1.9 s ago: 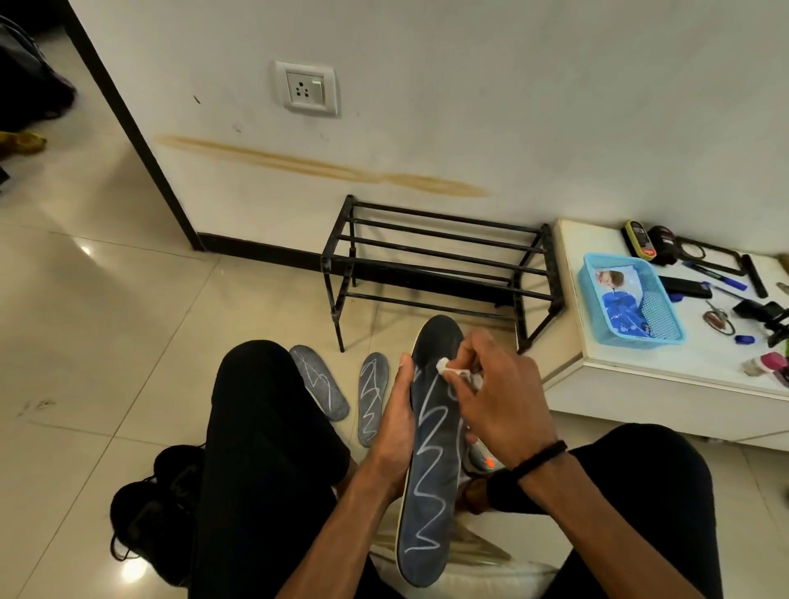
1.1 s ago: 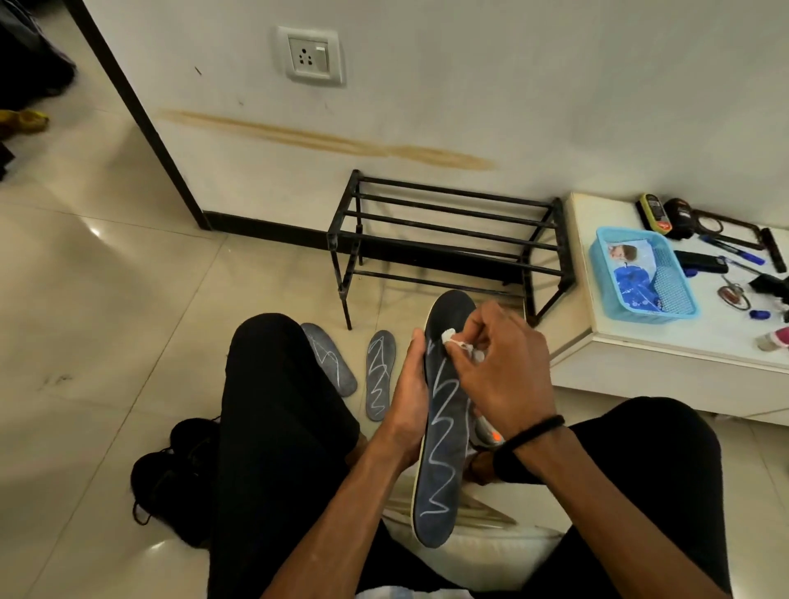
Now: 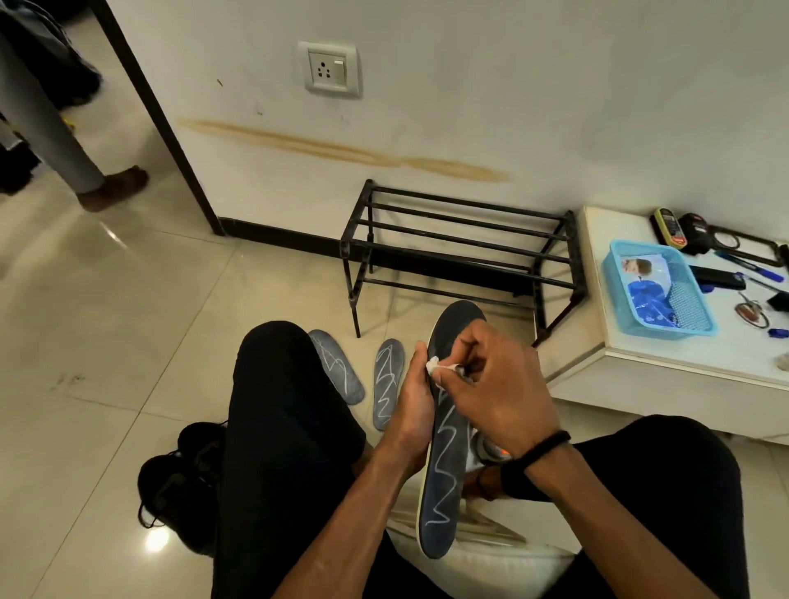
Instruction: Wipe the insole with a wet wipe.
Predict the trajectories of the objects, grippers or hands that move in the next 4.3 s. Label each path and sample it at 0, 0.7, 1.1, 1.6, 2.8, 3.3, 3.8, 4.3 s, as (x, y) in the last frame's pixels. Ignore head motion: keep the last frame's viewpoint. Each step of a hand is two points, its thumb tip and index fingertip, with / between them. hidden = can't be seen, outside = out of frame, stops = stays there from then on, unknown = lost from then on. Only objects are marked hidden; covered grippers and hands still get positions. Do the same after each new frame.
dark grey insole: (448, 426) (448, 418) (454, 414) (451, 415) (463, 421) (461, 416) (456, 414) (459, 422)
crumpled white wet wipe: (436, 367) (439, 324) (487, 330) (466, 348) (486, 333) (484, 348) (483, 337) (457, 373)
left hand: (422, 349)/(469, 364) (420, 343)/(480, 356) (417, 331)/(490, 357) (415, 333)/(470, 348) (446, 346)/(490, 370) (444, 346)/(484, 375) (437, 345)/(491, 373) (435, 347)/(478, 363)
right hand: (434, 369)/(452, 361) (434, 325)/(448, 311) (494, 335)/(496, 308) (472, 364)/(473, 346) (490, 340)/(484, 335) (482, 340)/(482, 344) (480, 327)/(480, 330) (456, 375)/(452, 364)

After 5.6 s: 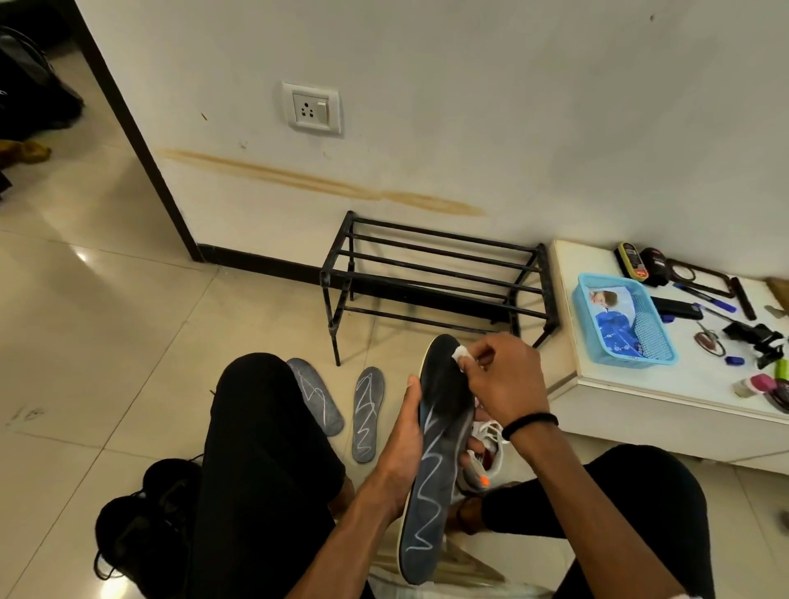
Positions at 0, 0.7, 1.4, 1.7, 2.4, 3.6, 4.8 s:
dark grey insole: (436, 456) (427, 457) (423, 448) (424, 445) (416, 433) (428, 441) (409, 427)
crumpled white wet wipe: (462, 356) (432, 371) (402, 421) (405, 388) (400, 423) (410, 397) (401, 414)
left hand: (424, 374)/(465, 408) (411, 381)/(459, 393) (394, 378)/(442, 388) (395, 386)/(441, 390) (379, 377)/(441, 389) (407, 382)/(457, 393) (371, 377)/(424, 384)
right hand: (460, 357)/(469, 360) (434, 376)/(429, 367) (404, 431)/(401, 422) (406, 390)/(404, 382) (407, 431)/(398, 418) (408, 388)/(415, 397) (410, 425)/(397, 426)

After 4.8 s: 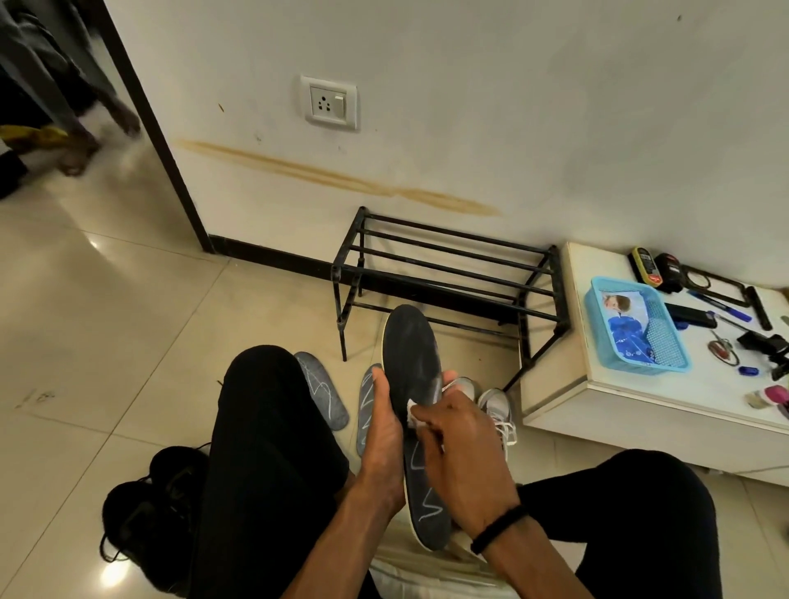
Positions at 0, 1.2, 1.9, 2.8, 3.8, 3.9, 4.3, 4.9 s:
dark grey insole: (419, 425) (426, 427) (438, 430) (453, 449) (441, 429) (435, 425) (439, 425) (444, 408)
crumpled white wet wipe: (413, 411) (442, 418) (454, 375) (460, 337) (421, 431) (418, 427) (418, 430) (425, 405)
left hand: (383, 373)/(435, 382) (393, 376)/(450, 386) (411, 372)/(463, 388) (429, 375)/(487, 413) (427, 379)/(471, 397) (421, 377)/(466, 393) (419, 387)/(461, 397) (421, 388)/(463, 400)
right hand: (421, 422)/(408, 423) (438, 426)/(443, 440) (454, 369)/(457, 383) (461, 339)/(463, 346) (431, 464)/(430, 425) (559, 481)/(559, 437) (430, 456)/(422, 442) (427, 414)/(422, 411)

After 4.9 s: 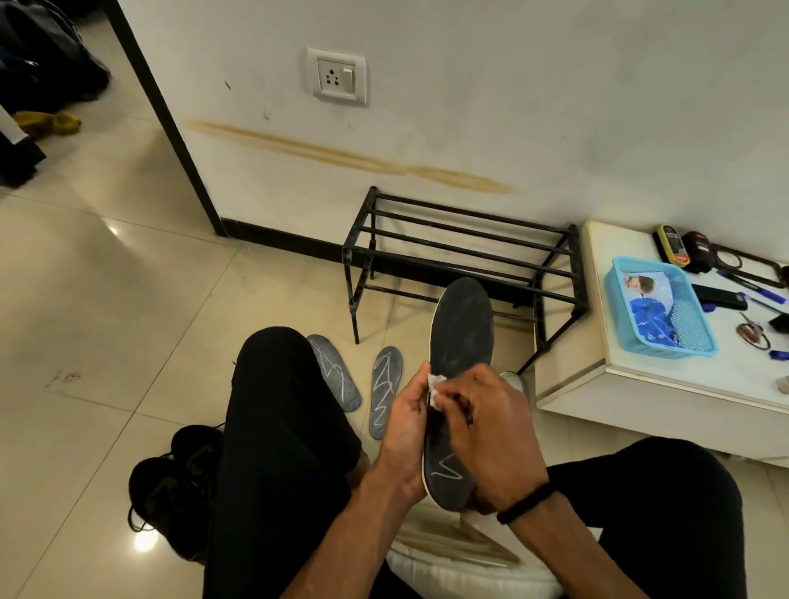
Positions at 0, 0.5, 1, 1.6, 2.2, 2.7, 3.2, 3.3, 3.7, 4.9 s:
dark grey insole: (456, 392) (460, 398) (452, 392) (439, 388) (452, 388) (454, 386) (447, 383) (451, 380) (447, 385) (453, 390)
crumpled white wet wipe: (436, 388) (435, 391) (430, 384) (438, 397) (444, 411) (453, 407) (455, 422) (456, 414) (455, 417) (464, 355)
left hand: (432, 371)/(475, 383) (437, 374)/(480, 383) (431, 366)/(475, 376) (416, 369)/(462, 379) (429, 373)/(472, 385) (430, 373)/(469, 382) (422, 368)/(463, 376) (424, 367)/(462, 376) (422, 367)/(456, 374) (430, 368)/(463, 379)
right hand: (439, 397)/(434, 394) (434, 401)/(429, 393) (427, 397)/(426, 388) (437, 412)/(426, 407) (447, 414)/(450, 408) (462, 428)/(449, 416) (462, 441)/(446, 419) (460, 423)/(448, 413) (459, 417)/(458, 431) (469, 358)/(466, 363)

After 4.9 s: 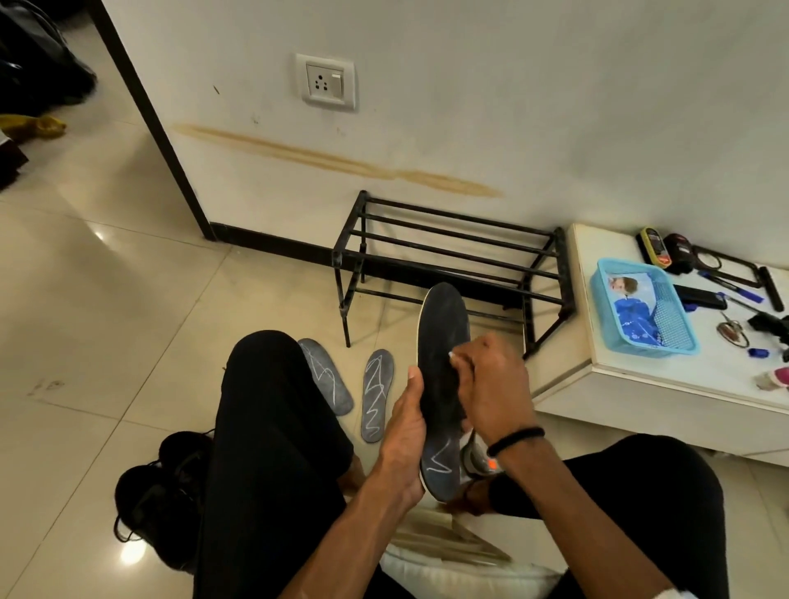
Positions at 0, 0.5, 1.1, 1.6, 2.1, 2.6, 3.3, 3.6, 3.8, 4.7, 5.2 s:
dark grey insole: (443, 390) (442, 395) (447, 397) (447, 397) (430, 443) (440, 446) (440, 451) (433, 449) (426, 445) (439, 380) (442, 377)
crumpled white wet wipe: (452, 356) (454, 351) (464, 341) (456, 328) (456, 364) (453, 383) (464, 330) (426, 372) (411, 426) (449, 369) (462, 348)
left hand: (420, 368)/(452, 379) (426, 369)/(466, 385) (430, 369)/(466, 383) (434, 359)/(468, 375) (415, 359)/(458, 371) (420, 360)/(462, 367) (427, 353)/(471, 370) (415, 361)/(461, 371) (398, 351)/(450, 363) (421, 375)/(462, 379) (423, 366)/(466, 379)
right hand: (457, 358)/(455, 364) (459, 349)/(453, 348) (465, 342)/(459, 337) (456, 328)/(453, 322) (453, 371)/(448, 360) (451, 387)/(449, 377) (460, 326)/(460, 328) (422, 371)/(417, 363) (410, 430)/(402, 421) (452, 371)/(450, 373) (464, 345)/(463, 349)

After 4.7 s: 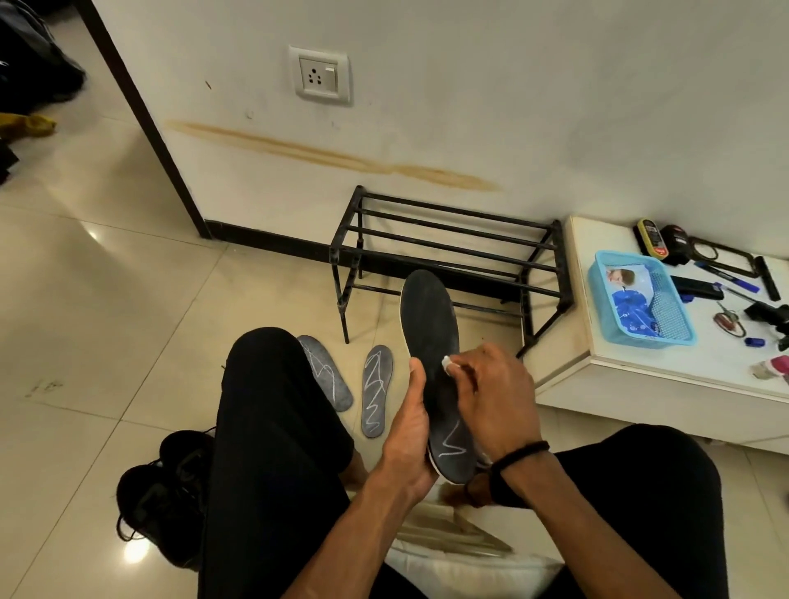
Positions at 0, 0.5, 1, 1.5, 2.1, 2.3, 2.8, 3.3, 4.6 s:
dark grey insole: (439, 375) (441, 372) (428, 366) (439, 360) (430, 356) (435, 358) (432, 356) (435, 350) (419, 355)
crumpled white wet wipe: (449, 364) (461, 342) (430, 432) (436, 419) (414, 441) (421, 442) (435, 425) (440, 401) (434, 423)
left hand: (420, 370)/(462, 374) (422, 361)/(466, 374) (407, 354)/(463, 371) (417, 366)/(471, 377) (414, 362)/(460, 373) (422, 360)/(470, 376) (410, 366)/(463, 375) (409, 372)/(459, 375) (398, 364)/(445, 370)
right hand: (451, 366)/(449, 368) (463, 340)/(462, 344) (434, 436)/(419, 432) (441, 428)/(430, 410) (419, 439)/(408, 440) (427, 441)/(413, 437) (450, 434)/(432, 430) (446, 407)/(436, 402) (439, 430)/(433, 426)

